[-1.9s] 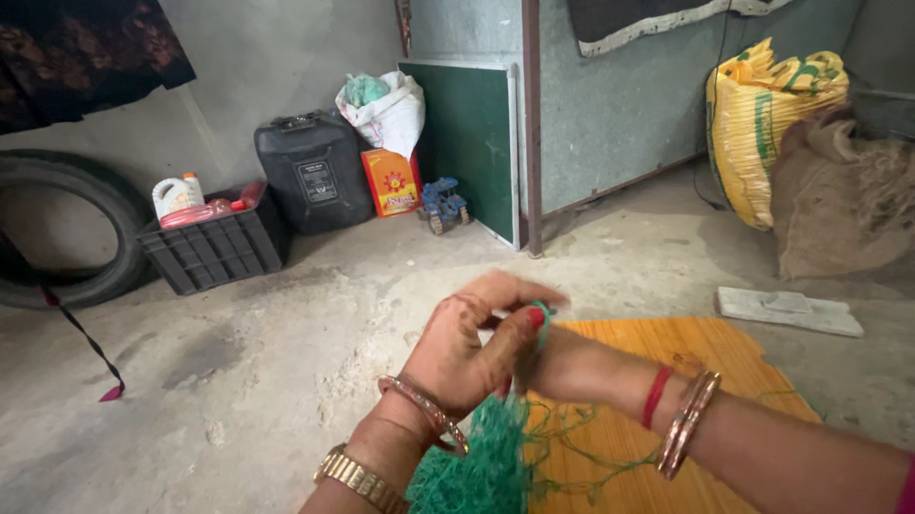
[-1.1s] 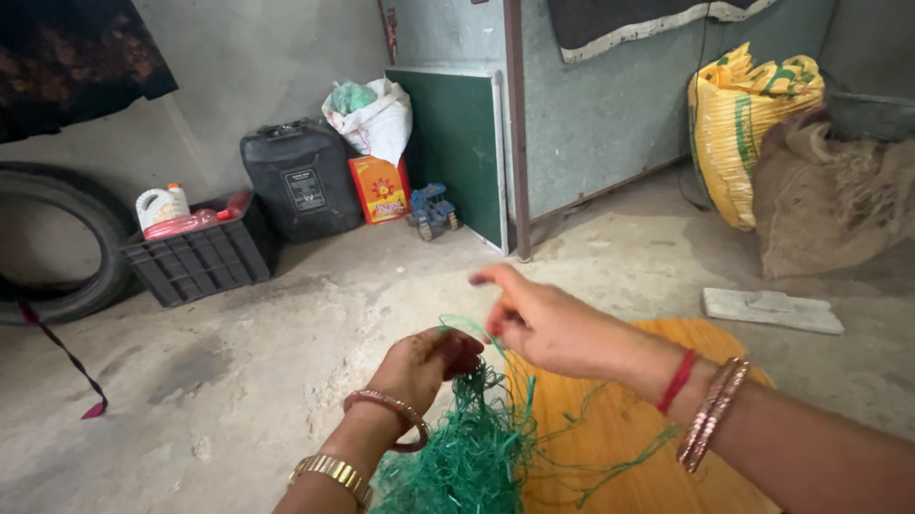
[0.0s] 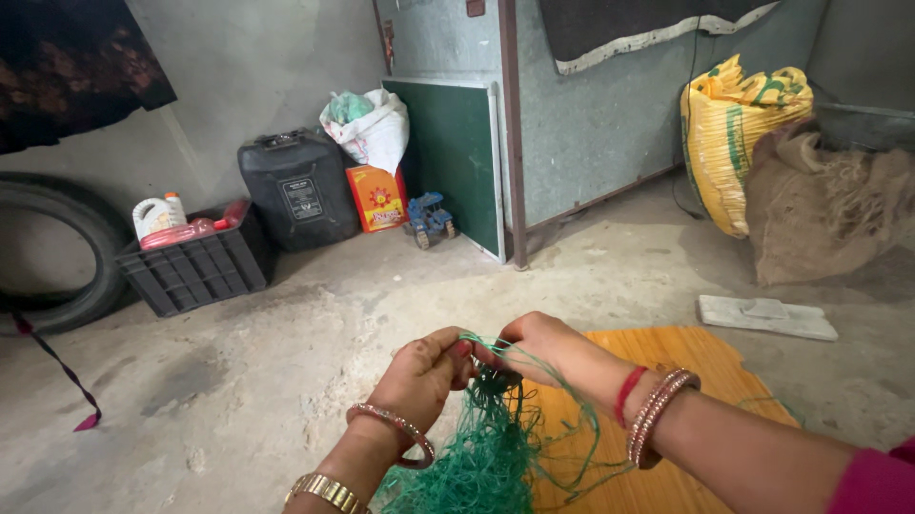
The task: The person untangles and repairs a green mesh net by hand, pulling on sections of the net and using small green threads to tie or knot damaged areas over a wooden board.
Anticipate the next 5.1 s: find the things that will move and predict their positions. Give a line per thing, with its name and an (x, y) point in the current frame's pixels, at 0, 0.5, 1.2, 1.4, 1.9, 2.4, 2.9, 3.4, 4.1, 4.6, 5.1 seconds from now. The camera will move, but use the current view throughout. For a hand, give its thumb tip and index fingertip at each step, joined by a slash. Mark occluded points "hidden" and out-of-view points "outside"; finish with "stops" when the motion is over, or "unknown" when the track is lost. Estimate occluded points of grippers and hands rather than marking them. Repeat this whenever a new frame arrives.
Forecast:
tangled green string bundle: (472, 450) (471, 455) (470, 457) (473, 458) (467, 462) (471, 467) (438, 480) (437, 481) (451, 468) (456, 470) (436, 484)
left hand: (467, 345)/(483, 361) (465, 337)/(480, 352) (453, 310)/(467, 319) (462, 308)/(477, 317) (460, 306)/(475, 316) (445, 296)/(461, 305) (400, 255)/(430, 263) (460, 351)/(423, 278) (434, 335)/(455, 337) (417, 295)/(434, 300) (291, 261)/(326, 265)
right hand: (480, 356)/(501, 363) (473, 376)/(483, 377) (485, 381)/(489, 371) (477, 386)/(461, 357) (471, 391)/(452, 370) (486, 410)/(483, 406) (481, 396)/(458, 357) (454, 375)/(463, 396) (485, 321)/(476, 319) (456, 401)/(445, 396) (505, 414)/(484, 388)

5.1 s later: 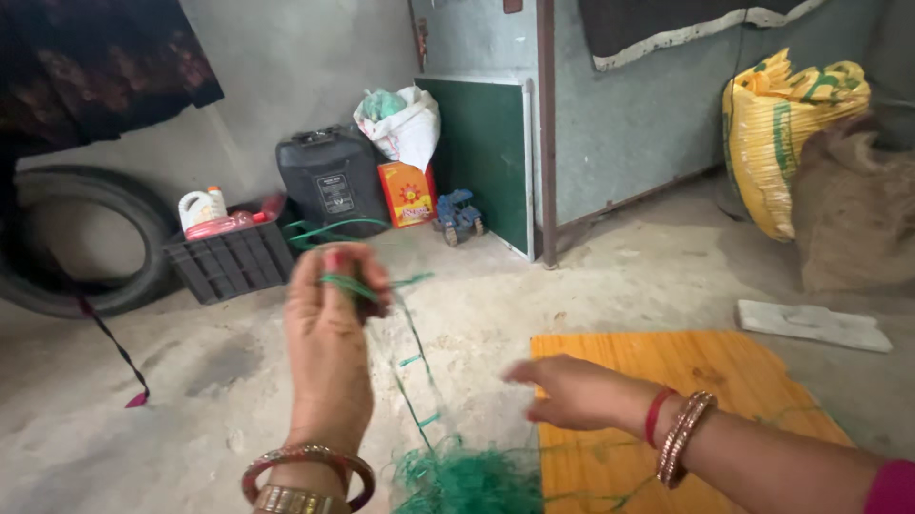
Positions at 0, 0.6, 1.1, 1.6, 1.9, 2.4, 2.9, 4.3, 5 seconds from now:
left hand: (333, 255)/(365, 260) (331, 273)/(358, 278) (490, 384)/(506, 390) (401, 246)/(432, 259) (390, 276)/(407, 285) (494, 381)/(498, 380) (466, 332)/(488, 333) (429, 358)/(437, 340) (459, 373)/(460, 367)
right hand: (535, 416)/(514, 388) (501, 406)/(502, 425) (483, 281)/(468, 297) (487, 449)/(470, 452) (502, 422)/(504, 429) (475, 316)/(475, 329) (483, 411)/(476, 391) (480, 395)/(479, 407) (495, 350)/(476, 327)

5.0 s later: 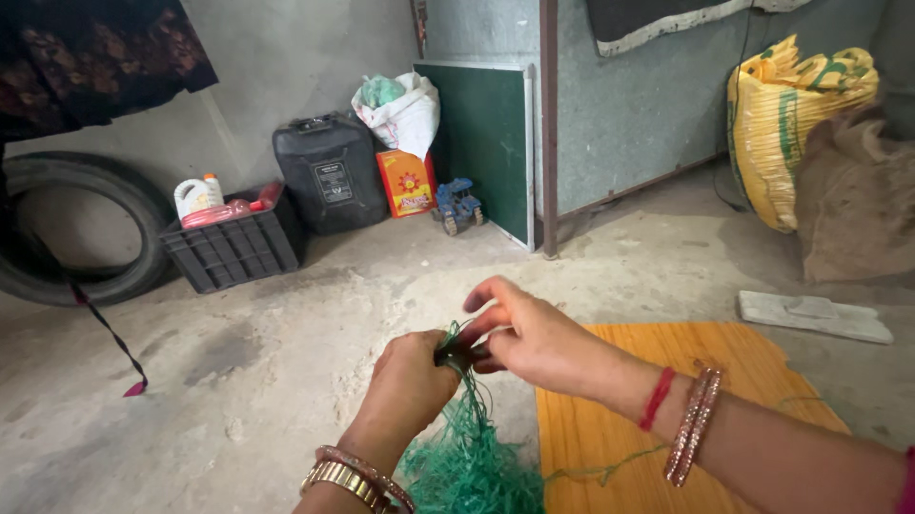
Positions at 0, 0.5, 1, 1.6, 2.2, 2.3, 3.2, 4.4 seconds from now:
tangled green string bundle: (469, 463) (481, 463) (460, 462) (480, 458) (459, 495) (460, 499) (457, 492) (451, 512)
left hand: (460, 362)/(461, 357) (439, 298)/(449, 290) (342, 272)/(349, 270) (278, 255)/(316, 267) (372, 253)/(393, 233) (350, 252)/(368, 226) outside (180, 496)/(155, 505)
right hand: (496, 339)/(476, 316) (492, 415)/(483, 406) (494, 378)/(482, 360) (568, 394)/(554, 386) (445, 432)/(434, 441) (465, 428)/(449, 440) (444, 298)/(445, 310) (475, 458)/(490, 467)

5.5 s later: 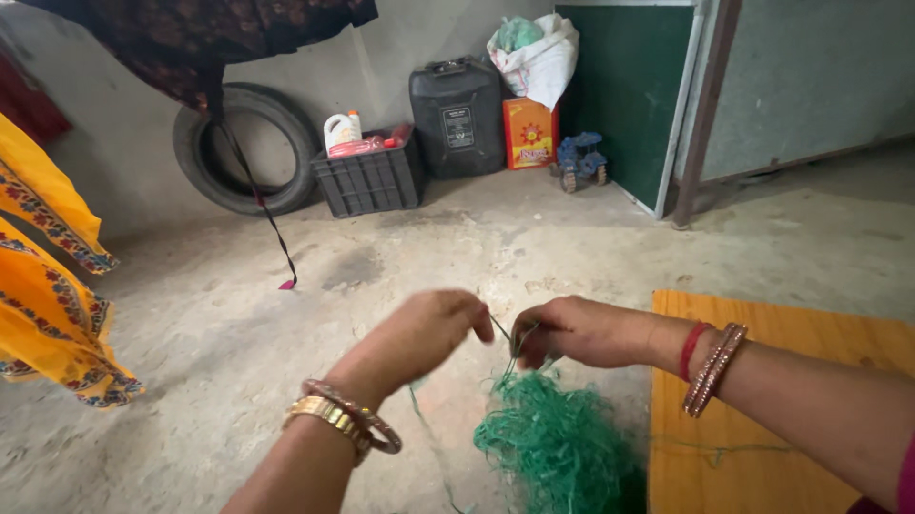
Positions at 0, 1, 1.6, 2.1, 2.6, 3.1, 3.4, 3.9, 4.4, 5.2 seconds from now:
tangled green string bundle: (555, 445) (552, 453) (527, 437) (553, 430) (560, 425) (551, 417) (561, 416) (544, 426) (550, 420) (549, 436)
left hand: (468, 315)/(478, 337) (329, 211)/(369, 237) (308, 315)/(290, 278) (516, 267)/(521, 295) (457, 222)/(468, 247) (391, 299)/(402, 316) (431, 362)/(430, 350) (457, 355)/(482, 363) (465, 308)/(475, 320) (333, 189)/(358, 208)
right hand: (529, 343)/(526, 358) (518, 424)/(516, 435) (490, 322)/(489, 345) (522, 308)/(522, 323) (518, 330)/(505, 337) (522, 333)/(512, 329) (520, 331)/(514, 342) (504, 335)/(489, 332) (546, 328)/(538, 329) (535, 401)/(530, 415)

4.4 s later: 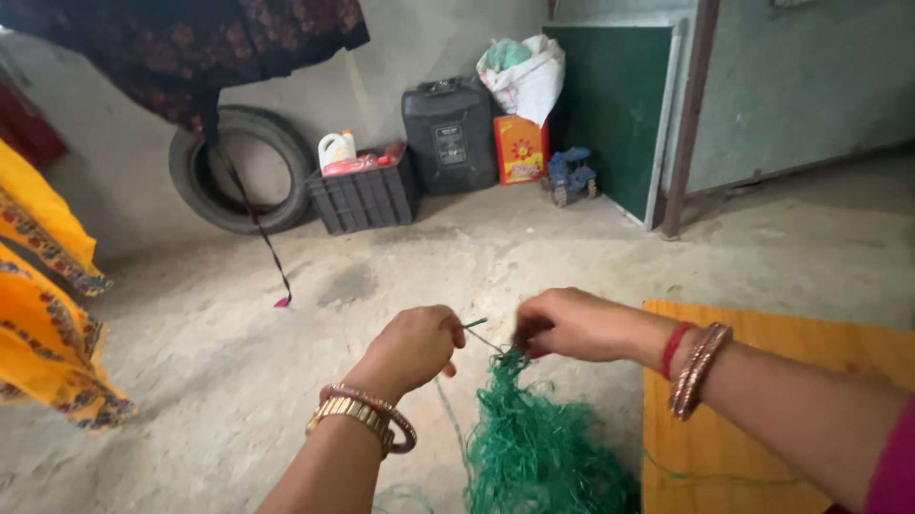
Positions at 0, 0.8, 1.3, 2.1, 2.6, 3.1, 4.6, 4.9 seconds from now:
tangled green string bundle: (538, 445) (535, 464) (562, 467) (552, 449) (552, 437) (549, 439) (546, 455) (564, 458)
left hand: (449, 334)/(459, 346) (310, 225)/(335, 242) (405, 383)/(390, 344) (454, 300)/(466, 318) (449, 297)/(465, 322) (487, 306)/(477, 333) (489, 361)/(501, 369) (500, 364)/(508, 368)
right hand: (530, 352)/(523, 352) (523, 426)/(519, 440) (499, 364)/(501, 385) (495, 357)/(492, 370) (495, 349)/(492, 366) (504, 337)/(500, 353) (515, 351)/(510, 363) (523, 353)/(520, 362)

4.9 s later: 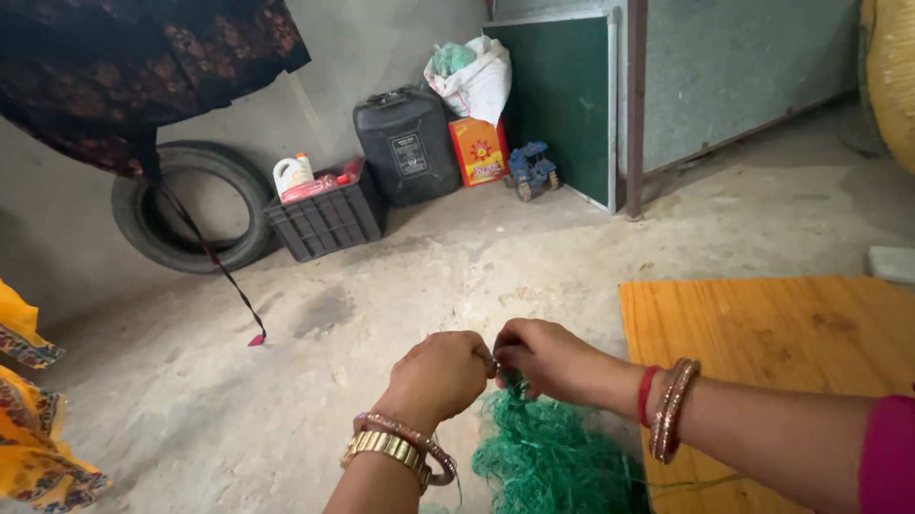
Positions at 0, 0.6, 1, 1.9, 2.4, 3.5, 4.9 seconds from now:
tangled green string bundle: (546, 454) (536, 455) (536, 453) (532, 459) (521, 430) (524, 423) (538, 415)
left hand: (478, 365)/(486, 369) (472, 353)/(462, 354) (472, 363)/(464, 367) (473, 344)/(469, 365) (465, 343)/(458, 366) (437, 316)/(446, 336) (377, 355)/(390, 344)
right hand: (500, 353)/(497, 362) (486, 374)/(486, 366) (495, 368)/(495, 363) (481, 394)/(499, 353) (498, 348)/(501, 341) (495, 345)/(496, 344) (555, 318)/(554, 318)

